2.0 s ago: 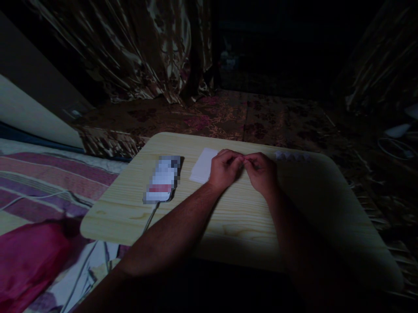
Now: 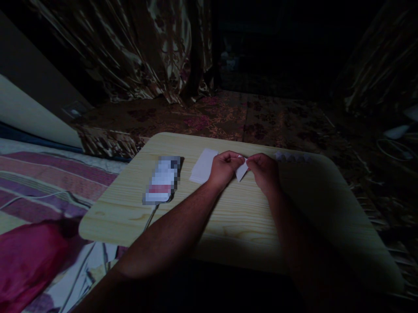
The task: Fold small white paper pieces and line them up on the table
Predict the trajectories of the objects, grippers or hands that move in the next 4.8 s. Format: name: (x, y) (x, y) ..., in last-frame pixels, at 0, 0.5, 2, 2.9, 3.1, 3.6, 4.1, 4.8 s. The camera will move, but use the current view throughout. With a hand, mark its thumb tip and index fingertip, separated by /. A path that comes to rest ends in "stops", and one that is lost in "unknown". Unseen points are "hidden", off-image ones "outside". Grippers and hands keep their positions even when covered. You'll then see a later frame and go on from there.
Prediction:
small folded white paper: (242, 170) (241, 170) (249, 174) (248, 174) (249, 175) (249, 175) (248, 175) (242, 162)
left hand: (245, 159)/(242, 159) (243, 160)/(241, 160) (247, 167)/(241, 172) (246, 165)/(243, 170) (248, 167)/(243, 172) (250, 170)/(241, 174) (250, 170)/(243, 173) (245, 162)/(237, 166)

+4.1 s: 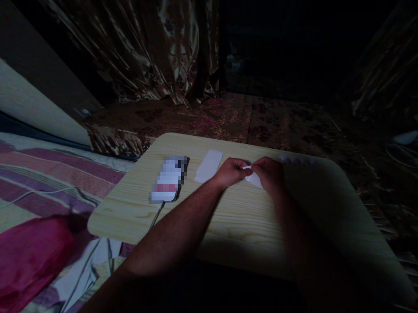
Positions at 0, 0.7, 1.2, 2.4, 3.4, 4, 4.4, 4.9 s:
small folded white paper: (253, 177) (247, 164) (247, 158) (252, 160) stops
left hand: (256, 172)/(248, 175) (251, 164)/(243, 168) (242, 155)/(242, 163) (245, 158)/(245, 161) (249, 161)/(248, 160) stops
right hand: (253, 165)/(254, 167) (254, 163)/(254, 167) (249, 167)/(252, 154) (262, 159)/(265, 152) (255, 162)/(255, 166) (253, 163)/(253, 167) (252, 163)/(253, 169) (249, 165)/(252, 168)

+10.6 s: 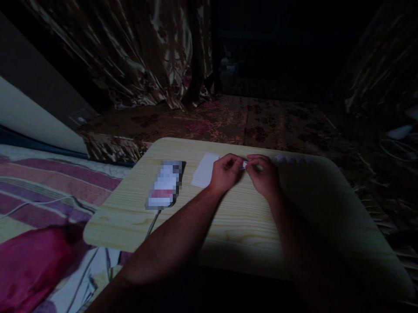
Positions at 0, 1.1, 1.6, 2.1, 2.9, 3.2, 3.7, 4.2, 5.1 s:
left hand: (242, 161)/(243, 163) (243, 160)/(240, 161) (244, 161)/(242, 162) (246, 163)/(243, 164) (242, 161)/(240, 163) (246, 163)/(242, 166) (246, 164)/(242, 167) (250, 169)/(244, 168) (247, 163)/(240, 167)

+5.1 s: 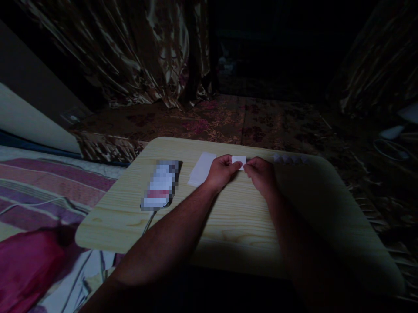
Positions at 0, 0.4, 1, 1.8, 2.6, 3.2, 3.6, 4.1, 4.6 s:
left hand: (243, 163)/(236, 166) (245, 168)/(239, 170) (247, 171)/(239, 172) (247, 169)/(240, 170) stops

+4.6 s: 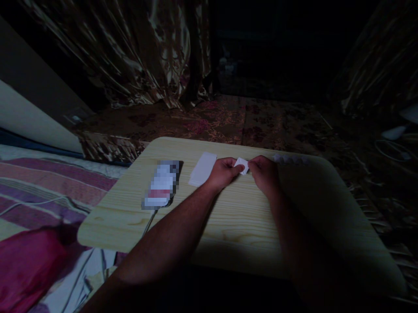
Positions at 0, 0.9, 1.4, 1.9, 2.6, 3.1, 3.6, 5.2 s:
stack of white paper strips: (202, 170) (202, 170) (202, 170) (202, 170) (211, 160) (209, 154) (209, 155) (206, 150)
left hand: (246, 167)/(240, 170) (244, 163)/(239, 167) (243, 162)/(236, 167) (237, 159)/(235, 163) (213, 173)/(203, 161) (213, 161)/(206, 158) (212, 162)/(204, 156) (207, 156)/(200, 148)

